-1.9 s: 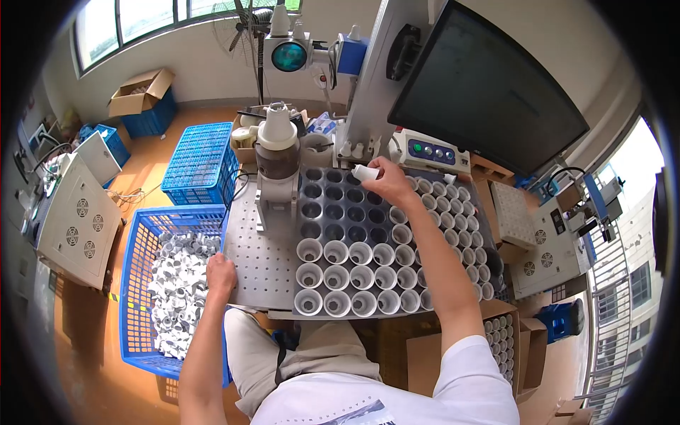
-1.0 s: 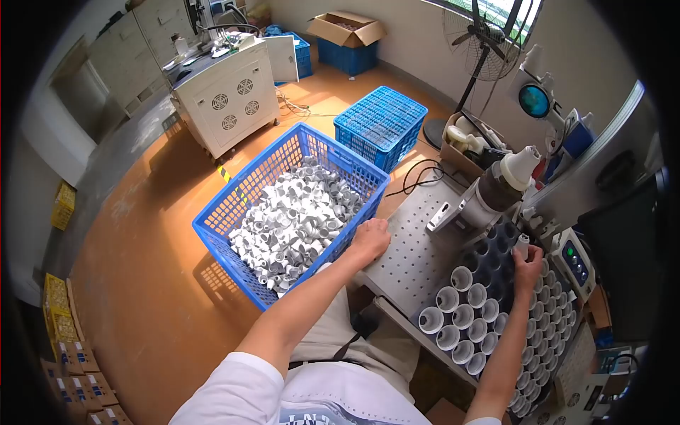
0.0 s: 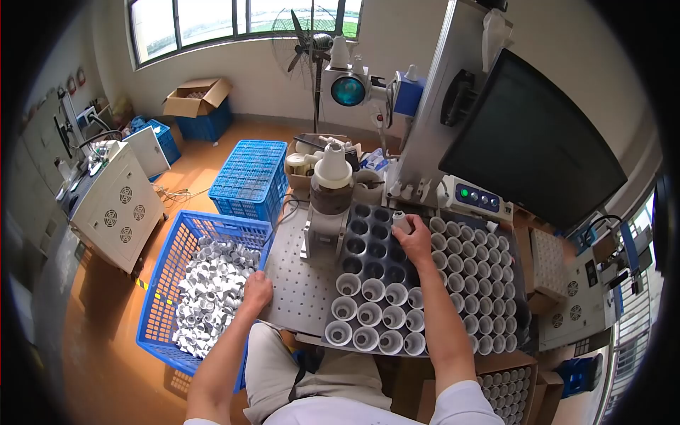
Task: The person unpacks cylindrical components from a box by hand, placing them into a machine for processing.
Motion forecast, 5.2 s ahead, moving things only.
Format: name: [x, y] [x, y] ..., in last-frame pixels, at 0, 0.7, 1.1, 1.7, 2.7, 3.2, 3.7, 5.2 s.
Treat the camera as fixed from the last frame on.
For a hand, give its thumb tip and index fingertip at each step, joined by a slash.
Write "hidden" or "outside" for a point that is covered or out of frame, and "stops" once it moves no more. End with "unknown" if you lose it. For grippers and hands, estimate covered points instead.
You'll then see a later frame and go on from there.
white plastic lamp housing: [402, 223] [402, 167] [335, 157] [344, 160] [344, 160] [344, 160] [344, 160] hidden
white plastic lamp housing: [347, 285] [347, 285] [347, 285] [347, 285] [390, 218] [390, 220] [389, 220] [335, 159]
left hand: [265, 280]/[263, 281] [331, 133]/[337, 134] [198, 215]/[201, 218] [273, 283]/[269, 282] [272, 280]/[271, 278] [271, 280]/[269, 277] [271, 279]/[269, 278] [205, 194]/[206, 198]
right hand: [396, 228]/[405, 219] [402, 169]/[402, 163] [328, 169]/[333, 158] [328, 297]/[350, 280] [383, 226]/[395, 224] [382, 227]/[396, 225] [383, 227]/[396, 226] [327, 168]/[348, 175]

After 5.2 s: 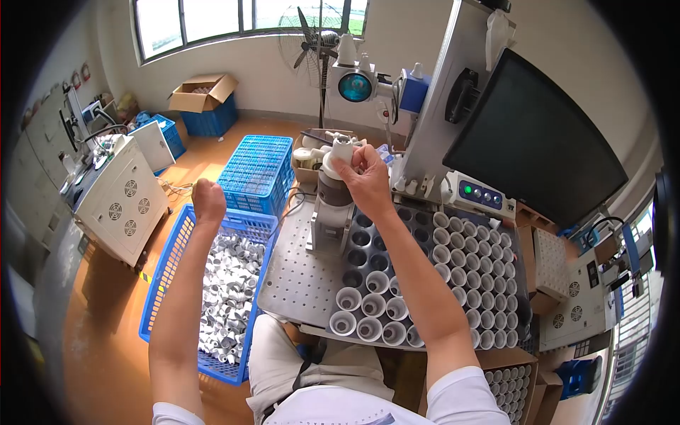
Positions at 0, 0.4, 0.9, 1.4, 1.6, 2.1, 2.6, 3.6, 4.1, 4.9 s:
white plastic lamp housing: [348, 299] [348, 299] [356, 276] [393, 218] [395, 221] [395, 222] [401, 211] [413, 189] [342, 152] [342, 152]
left hand: [214, 185]/[214, 190] [274, 265]/[271, 263] [280, 267]/[276, 266] [281, 267]/[278, 267] [280, 268]/[276, 267] [281, 267]/[277, 266] [282, 269]/[276, 267] [312, 128]/[315, 133] [224, 184]/[232, 190] [277, 269]/[272, 267]
right hand: [335, 160]/[355, 167] [340, 259]/[354, 243] [344, 282]/[362, 267] [391, 225]/[405, 222] stops

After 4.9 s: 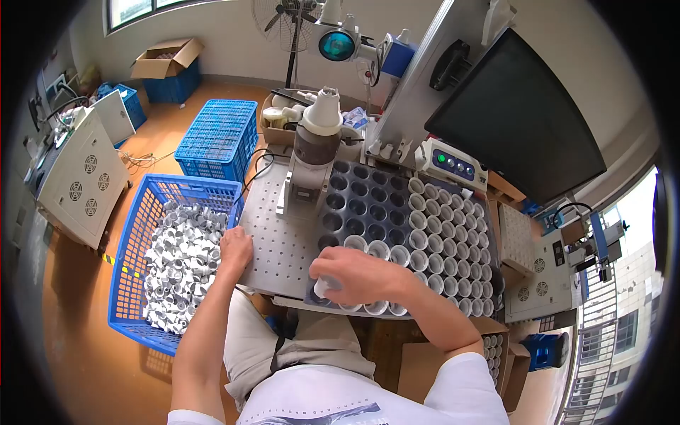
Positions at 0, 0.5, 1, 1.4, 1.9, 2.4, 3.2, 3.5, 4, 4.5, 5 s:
white plastic lamp housing: [326, 286] [373, 188] [373, 188] [374, 189] [374, 188] [375, 188] [358, 106] [321, 106] stops
white plastic lamp housing: [355, 244] [355, 244] [355, 244] [355, 244] [355, 244] [355, 244] [355, 244] [355, 244] [350, 245] [375, 190] [373, 190]
left hand: [246, 237]/[240, 235] [246, 236]/[240, 235] [246, 237]/[241, 237] [247, 237]/[240, 237] [247, 237]/[240, 237] [246, 238]/[240, 236] [315, 78]/[324, 85] [208, 170]/[203, 169] [251, 234]/[246, 232] stops
right hand: [332, 286]/[326, 269] [370, 194]/[386, 196] [373, 195]/[389, 197] [372, 195]/[389, 197] [372, 195]/[390, 197] [373, 195]/[390, 197] [363, 109]/[379, 121] [323, 112]/[337, 122] [344, 255]/[358, 239] [372, 197]/[385, 192] [373, 199]/[387, 196]

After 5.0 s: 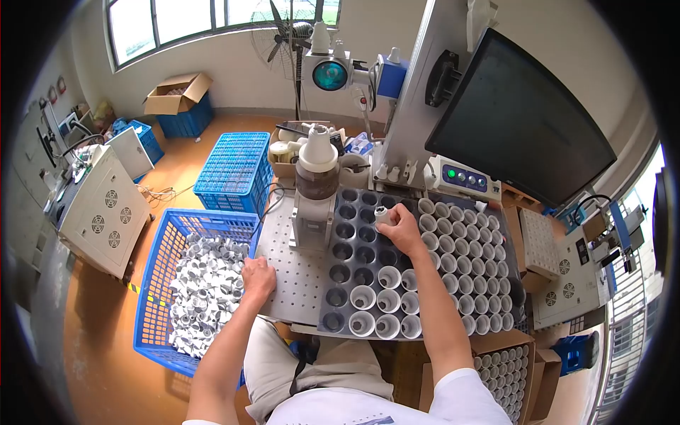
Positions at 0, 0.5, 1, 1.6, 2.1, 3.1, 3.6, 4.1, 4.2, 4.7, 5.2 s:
white plastic lamp housing: [381, 216] [382, 216] [381, 215] [382, 215] [365, 196] [317, 144] stops
white plastic lamp housing: [389, 277] [389, 277] [389, 277] [389, 277] [389, 277] [389, 277] [389, 277] [391, 242] [390, 214] [382, 214] [382, 213]
left hand: [266, 268]/[261, 266] [267, 267]/[262, 267] [267, 268]/[263, 268] [267, 268]/[262, 267] [266, 267]/[261, 267] [228, 260]/[224, 258] [259, 275]/[255, 273] stops

